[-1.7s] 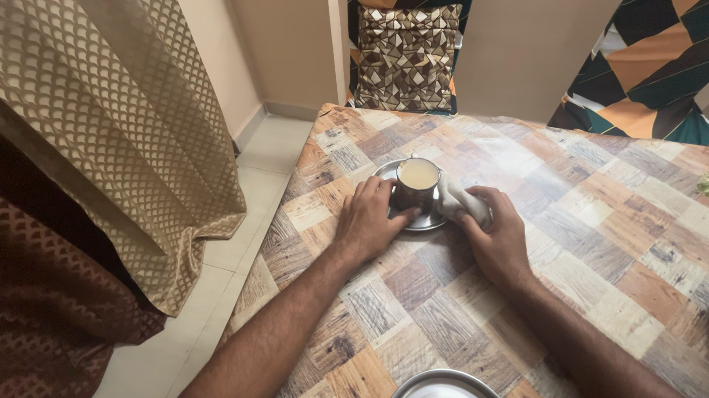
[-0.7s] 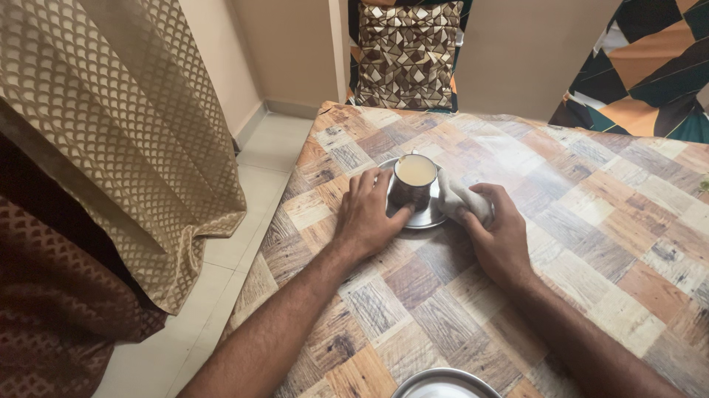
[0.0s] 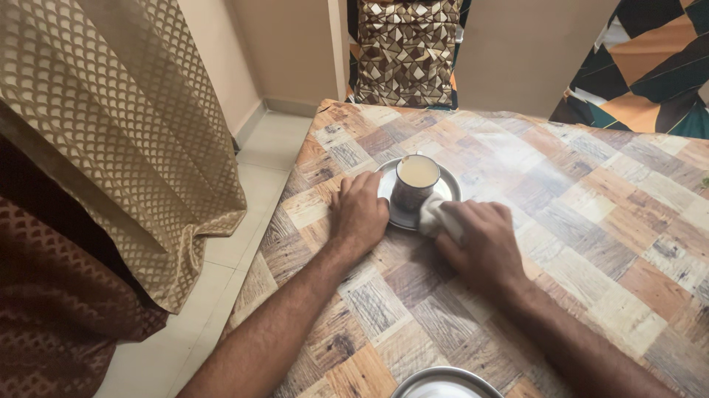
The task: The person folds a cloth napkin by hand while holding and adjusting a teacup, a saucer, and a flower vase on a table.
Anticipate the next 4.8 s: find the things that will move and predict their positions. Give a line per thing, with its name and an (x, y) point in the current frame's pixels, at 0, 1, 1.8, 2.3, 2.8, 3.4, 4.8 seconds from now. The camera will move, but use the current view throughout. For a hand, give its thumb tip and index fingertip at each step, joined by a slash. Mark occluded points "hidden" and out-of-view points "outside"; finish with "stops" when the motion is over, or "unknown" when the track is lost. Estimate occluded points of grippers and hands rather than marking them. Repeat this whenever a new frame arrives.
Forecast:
white cloth napkin: (439, 218) (470, 207) (457, 218) (443, 229) (429, 220) (375, 178) (471, 209)
left hand: (380, 200)/(377, 174) (385, 201)/(378, 174) (386, 202)/(379, 175) (385, 186)/(383, 168) (417, 220)/(415, 200) (352, 182)/(358, 159) (423, 212)/(398, 169)
right hand: (437, 234)/(442, 210) (468, 205)/(478, 194) (450, 226)/(453, 207) (441, 237)/(445, 214) (445, 228)/(447, 208) (460, 210)/(460, 199) (483, 221)/(474, 196)

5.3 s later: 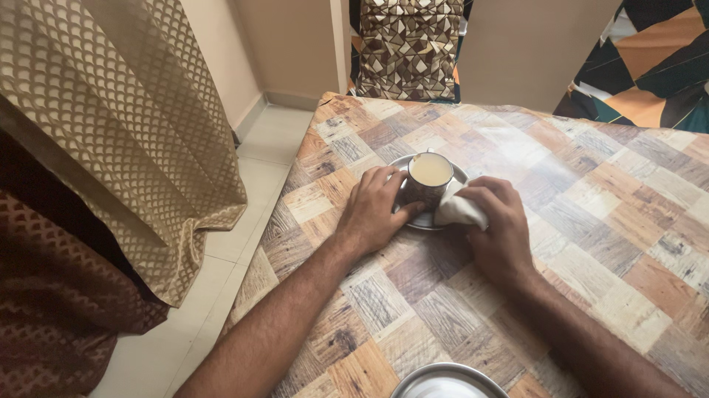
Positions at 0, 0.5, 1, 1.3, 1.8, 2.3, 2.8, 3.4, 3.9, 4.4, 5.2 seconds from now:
white cloth napkin: (461, 209) (450, 218) (480, 197) (474, 198) (468, 205) (478, 199) (493, 179) (480, 206) (479, 191) (464, 199) (472, 199)
left hand: (421, 208)/(402, 173) (420, 209)/(402, 174) (421, 208)/(403, 173) (419, 210)/(402, 175) (407, 213)/(399, 174) (396, 206)/(396, 182) (397, 206)/(397, 183) (399, 206)/(397, 184) (398, 207)/(397, 184) (398, 206)/(398, 186) (414, 224)/(399, 181)
right hand: (466, 217)/(460, 196) (447, 225)/(448, 201) (484, 198)/(488, 183) (483, 207)/(478, 186) (480, 210)/(473, 192) (490, 202)/(487, 187) (502, 191)/(523, 168) (496, 198)/(500, 185) (486, 201)/(502, 196) (458, 214)/(475, 195) (476, 210)/(478, 189)

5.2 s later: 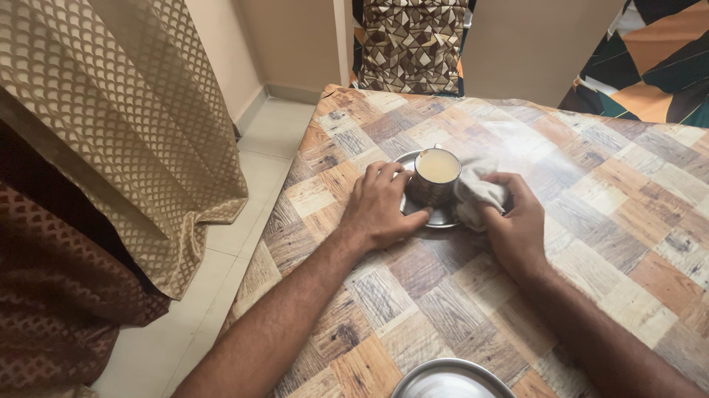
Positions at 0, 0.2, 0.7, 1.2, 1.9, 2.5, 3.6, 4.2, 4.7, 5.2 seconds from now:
white cloth napkin: (479, 192) (474, 203) (472, 210) (472, 203) (490, 338) (498, 339) (491, 338) outside outside outside
round steel saucer: (451, 384) (451, 384) (451, 384) (451, 384) (451, 384) (451, 384) (461, 381) outside outside outside
left hand: (420, 217)/(404, 174) (427, 215)/(404, 178) (430, 208)/(408, 177) (436, 211)/(405, 174) (446, 215)/(411, 152) (419, 183)/(402, 164) (435, 380)/(436, 362) (430, 386)/(436, 374) outside/(453, 379) outside/(455, 380)
right hand: (483, 203)/(485, 182) (496, 201)/(481, 197) (493, 200)/(477, 208) (500, 195)/(483, 199) (526, 336)/(508, 326) (535, 324)/(517, 325) (523, 339)/(510, 305) outside/(497, 392) outside/(491, 379) outside/(512, 382)

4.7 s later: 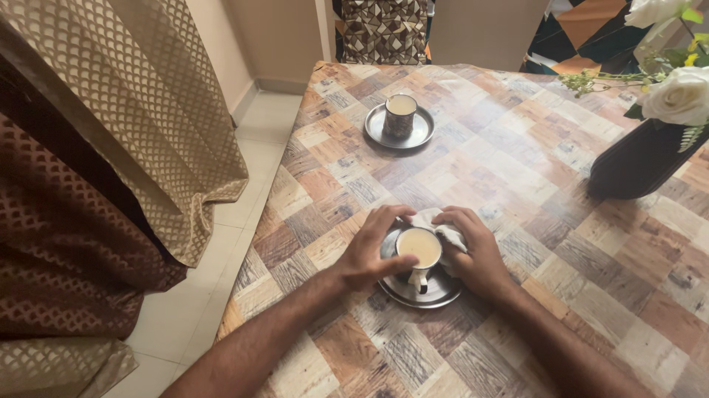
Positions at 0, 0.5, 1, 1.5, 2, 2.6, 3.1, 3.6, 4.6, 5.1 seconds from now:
white cloth napkin: (445, 232) (452, 237) (452, 236) (452, 235) (452, 236) (452, 236) (450, 235) (452, 241) (450, 244) (470, 232)
left hand: (412, 261)/(410, 216) (424, 280)/(412, 219) (408, 276)/(411, 220) (408, 276)/(415, 220) (411, 280)/(416, 222) (410, 277)/(416, 222) (408, 277)/(416, 223) (408, 277)/(416, 224) (411, 279)/(418, 224) (414, 278)/(419, 226)
right hand: (441, 242)/(436, 222) (452, 232)/(450, 224) (447, 235)/(445, 224) (448, 236)/(445, 225) (450, 235)/(445, 223) (454, 231)/(450, 219) (455, 248)/(446, 216) (459, 278)/(438, 229) (455, 278)/(435, 233) (481, 236)/(474, 218)

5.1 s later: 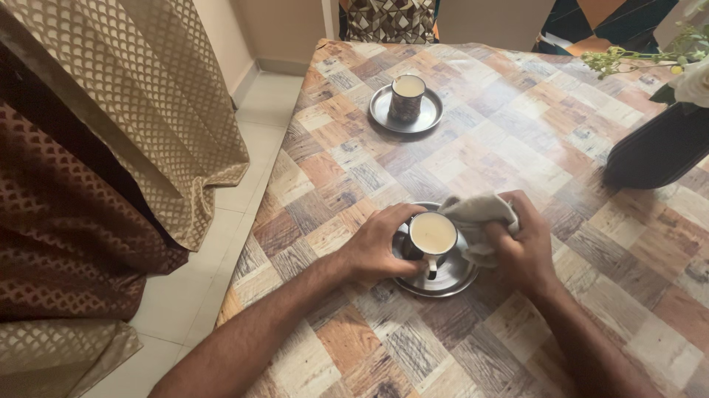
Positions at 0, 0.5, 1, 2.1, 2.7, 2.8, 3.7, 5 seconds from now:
white cloth napkin: (481, 221) (473, 237) (470, 248) (467, 230) (466, 227) (469, 226) (477, 230) (481, 218)
right hand: (492, 225)/(485, 207) (498, 225)/(471, 211) (456, 249)/(453, 220) (459, 254)/(457, 218) (459, 248)/(463, 222) (459, 245)/(466, 219) (466, 246)/(478, 221) (483, 221)/(494, 199)

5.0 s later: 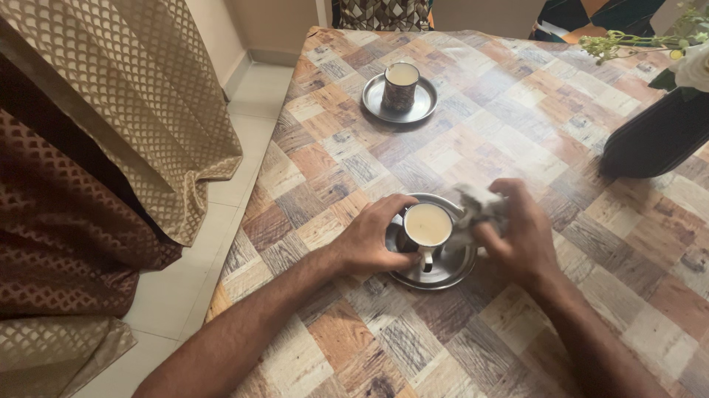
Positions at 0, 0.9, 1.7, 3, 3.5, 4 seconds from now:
white cloth napkin: (479, 210) (469, 219) (459, 222) (459, 219) (459, 222) (454, 220)
round steel saucer: (430, 241) (430, 241) (418, 237) (411, 237) stops
left hand: (415, 262)/(418, 203) (392, 217)/(394, 185) (382, 204)/(391, 194) (393, 258)/(396, 210) (392, 257)/(396, 210) (391, 265)/(399, 204)
right hand: (481, 213)/(492, 190) (476, 223)/(484, 198) (468, 231)/(473, 201) (467, 225)/(468, 200) (465, 225)/(466, 200) (445, 238)/(455, 219)

